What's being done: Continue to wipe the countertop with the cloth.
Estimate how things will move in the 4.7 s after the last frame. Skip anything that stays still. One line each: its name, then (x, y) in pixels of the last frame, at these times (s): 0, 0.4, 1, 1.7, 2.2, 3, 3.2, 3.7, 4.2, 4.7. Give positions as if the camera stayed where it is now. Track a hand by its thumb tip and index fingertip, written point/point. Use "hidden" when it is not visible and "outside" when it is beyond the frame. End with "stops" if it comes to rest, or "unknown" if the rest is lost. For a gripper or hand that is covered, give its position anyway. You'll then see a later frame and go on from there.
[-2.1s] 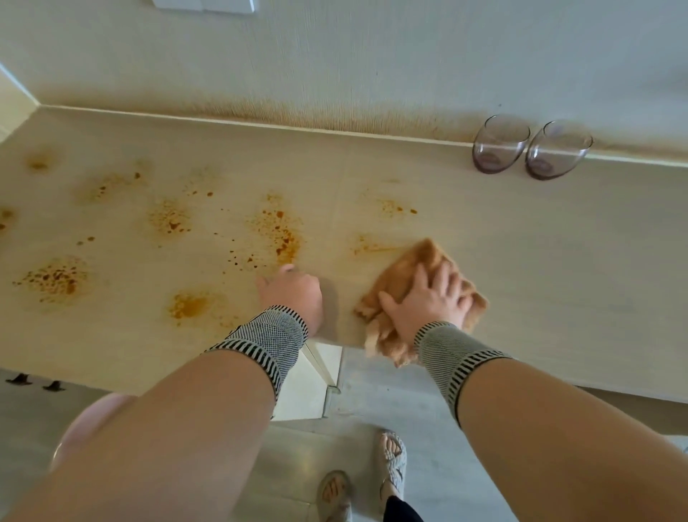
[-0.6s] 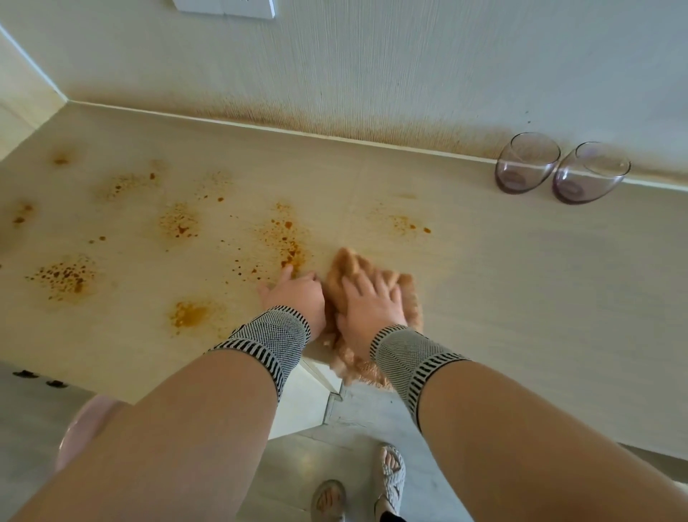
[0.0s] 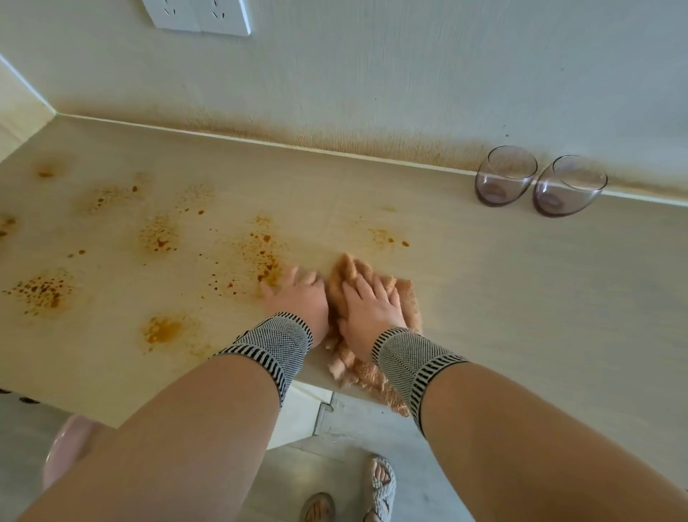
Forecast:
tan-orange cleaning cloth: (372, 321) (425, 300) (439, 296) (395, 266) (413, 258) (387, 226) (392, 232) (370, 266) (376, 249) (381, 239)
left hand: (317, 312)/(320, 273) (312, 310)/(318, 272) (317, 305)/(314, 285) (309, 261)/(317, 230) (317, 242)/(323, 216) (361, 206)/(365, 204) (365, 204)/(353, 200) (329, 229)/(321, 240) (303, 241)/(311, 213) (325, 213)/(324, 187)
right hand: (340, 312)/(346, 273) (396, 283)/(434, 254) (413, 276)/(447, 254) (375, 258)/(375, 225) (387, 231)/(422, 217) (398, 190)/(390, 174) (434, 204)/(436, 212) (392, 234)/(389, 240) (345, 258)/(357, 228) (346, 234)/(359, 215)

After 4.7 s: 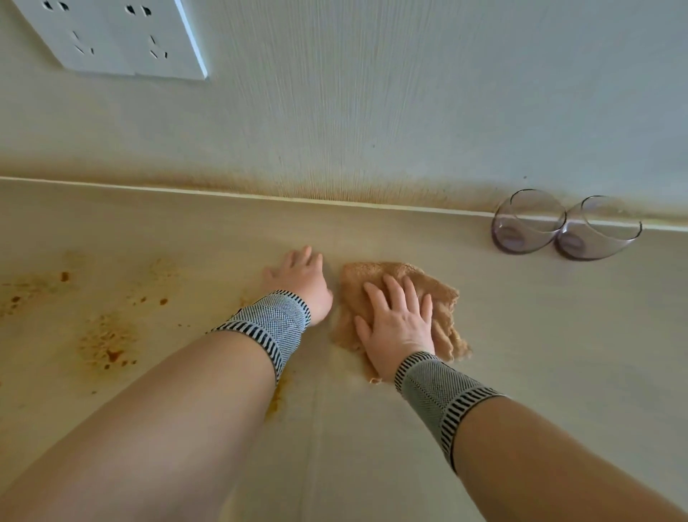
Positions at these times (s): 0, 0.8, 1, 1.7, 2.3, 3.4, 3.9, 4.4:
tan-orange cleaning cloth: (398, 312) (385, 267) (377, 242) (377, 320) (433, 310) (365, 236) (392, 240) (335, 236)
left hand: (325, 284)/(316, 248) (320, 273)/(322, 239) (317, 265)/(321, 234) (306, 304)/(311, 276) (305, 336)/(315, 293) (330, 231)/(328, 201) (351, 232)/(351, 201) (305, 224)/(298, 200)
right hand: (356, 311)/(366, 282) (352, 264)/(355, 242) (335, 241)/(346, 214) (348, 323)/(334, 294) (397, 309)/(403, 278) (335, 224)/(332, 207) (360, 230)/(365, 207) (315, 222)/(313, 197)

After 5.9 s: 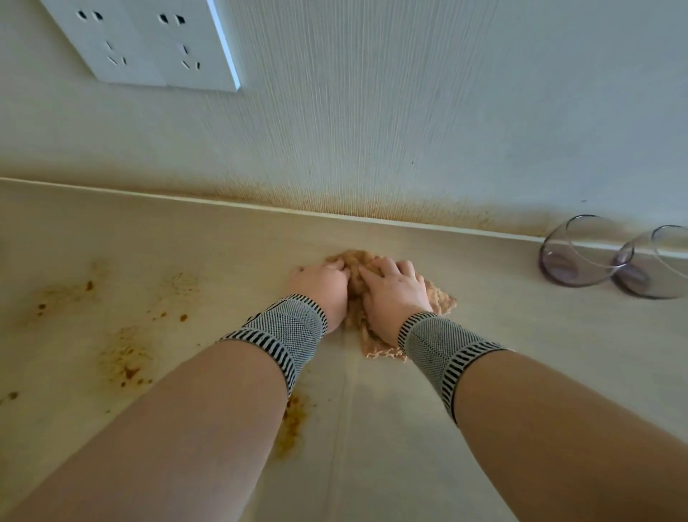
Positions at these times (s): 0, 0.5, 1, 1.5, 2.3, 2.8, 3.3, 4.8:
tan-orange cleaning cloth: (382, 299) (389, 300) (393, 269) (383, 373) (379, 380) (385, 271) (385, 305) outside
left hand: (344, 290)/(350, 261) (353, 291)/(358, 261) (359, 264)/(364, 240) (348, 372)/(349, 335) (329, 378)/(342, 346) (348, 264)/(352, 247) (349, 299)/(354, 273) outside
right hand: (367, 286)/(357, 271) (374, 288)/(365, 269) (381, 262)/(370, 239) (370, 376)/(357, 345) (369, 389)/(349, 351) (375, 269)/(362, 242) (379, 306)/(363, 275) outside

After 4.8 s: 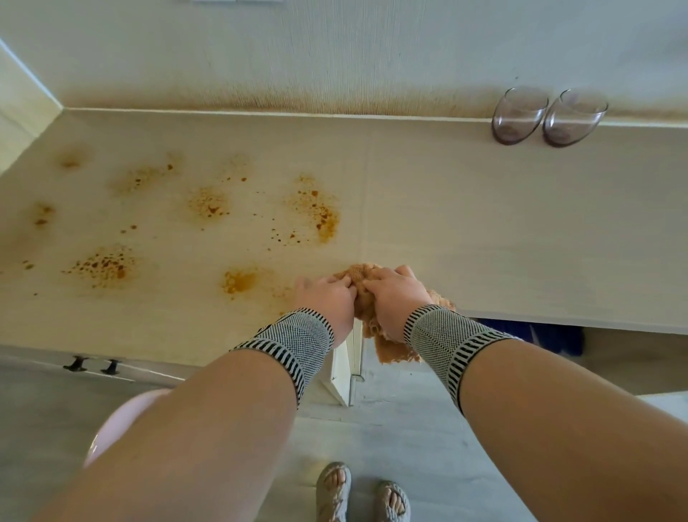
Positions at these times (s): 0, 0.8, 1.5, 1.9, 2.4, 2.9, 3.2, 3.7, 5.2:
tan-orange cleaning cloth: (387, 310) (365, 325) (314, 352) (314, 358) (315, 340) (330, 309) (345, 294) (308, 358) (307, 346)
left hand: (346, 307)/(356, 280) (315, 312)/(321, 316) (251, 366)/(266, 331) (251, 365)/(267, 320) (249, 368)/(267, 321) (254, 347)/(262, 331) (273, 346)/(278, 314) (265, 363)/(254, 333) (230, 374)/(249, 331)
right hand: (377, 314)/(362, 287) (357, 334)/(342, 301) (344, 382)/(311, 345) (330, 380)/(301, 346) (337, 363)/(313, 334) (347, 343)/(325, 302) (363, 326)/(342, 295) (322, 378)/(298, 360) (327, 365)/(319, 334)

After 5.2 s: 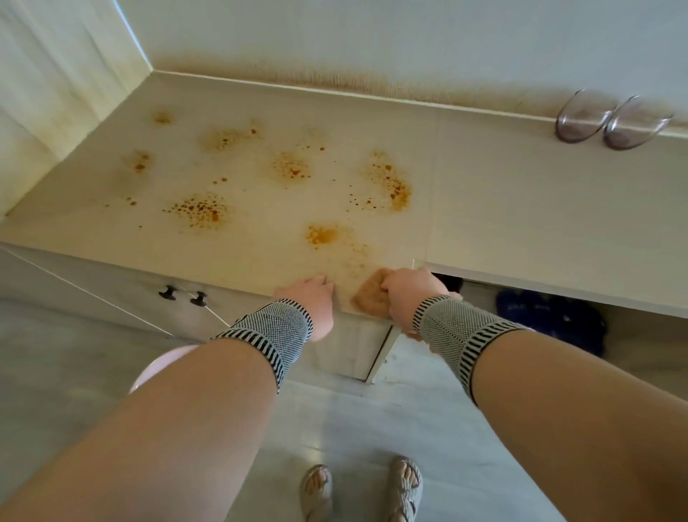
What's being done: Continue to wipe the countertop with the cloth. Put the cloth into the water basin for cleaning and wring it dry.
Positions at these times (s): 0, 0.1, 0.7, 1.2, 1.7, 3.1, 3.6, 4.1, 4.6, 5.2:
tan-orange cleaning cloth: (382, 297) (354, 298) (360, 299) (286, 320) (174, 366) (192, 406) (198, 407) (174, 397) (186, 399) (171, 399)
left hand: (316, 311)/(329, 278) (312, 309)/(326, 281) (291, 304)/(309, 269) (243, 302)/(250, 298) (165, 341)/(170, 354) (156, 397)/(157, 389) (188, 408)/(182, 398) (166, 382)/(174, 394) (174, 398)/(177, 402) (171, 383)/(180, 388)
right hand: (401, 314)/(390, 290) (370, 330)/(357, 303) (360, 314)/(351, 290) (290, 304)/(269, 288) (134, 331)/(163, 345) (184, 382)/(191, 378) (207, 395)/(199, 385) (158, 383)/(163, 398) (195, 392)/(199, 388) (154, 385)/(164, 397)

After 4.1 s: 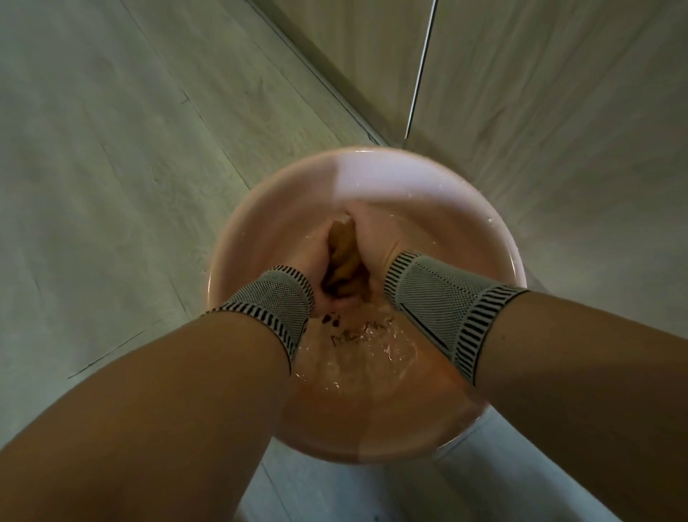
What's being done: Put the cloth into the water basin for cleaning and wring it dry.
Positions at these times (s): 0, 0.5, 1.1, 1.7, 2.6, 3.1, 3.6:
tan-orange cleaning cloth: (345, 264) (350, 281) (341, 263) (358, 279) (351, 287) (340, 252) (348, 275)
left hand: (342, 220)/(338, 254) (336, 261)/(331, 272) (360, 228)/(371, 254) (346, 255)/(342, 252) (338, 262)/(334, 267) (357, 207)/(371, 239) (329, 254)/(327, 255)
right hand: (345, 205)/(337, 249) (372, 279)/(380, 278) (333, 203)/(335, 248) (368, 248)/(357, 255) (375, 286)/(387, 260) (316, 189)/(318, 218) (355, 272)/(384, 253)

